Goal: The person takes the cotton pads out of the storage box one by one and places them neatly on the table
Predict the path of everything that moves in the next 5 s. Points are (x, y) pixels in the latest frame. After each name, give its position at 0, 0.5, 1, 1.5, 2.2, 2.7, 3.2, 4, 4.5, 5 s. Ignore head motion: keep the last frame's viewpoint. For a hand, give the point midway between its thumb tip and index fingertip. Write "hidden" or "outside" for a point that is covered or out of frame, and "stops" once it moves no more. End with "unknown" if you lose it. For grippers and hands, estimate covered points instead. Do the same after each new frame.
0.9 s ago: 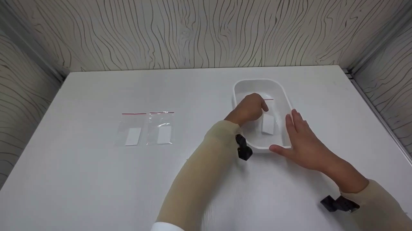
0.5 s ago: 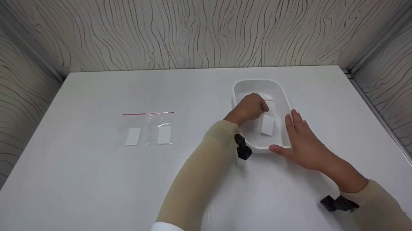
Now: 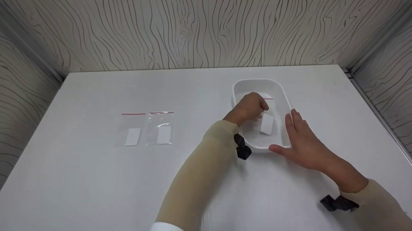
clear zip bag with white cotton pad: (265, 119) (264, 120) (265, 119) (266, 119) (267, 118) (267, 118) (268, 117) (270, 113) (269, 111) hidden
left hand: (269, 116) (269, 117) (270, 117) (270, 117) (271, 115) (272, 115) (272, 114) (273, 110) (272, 108) unknown

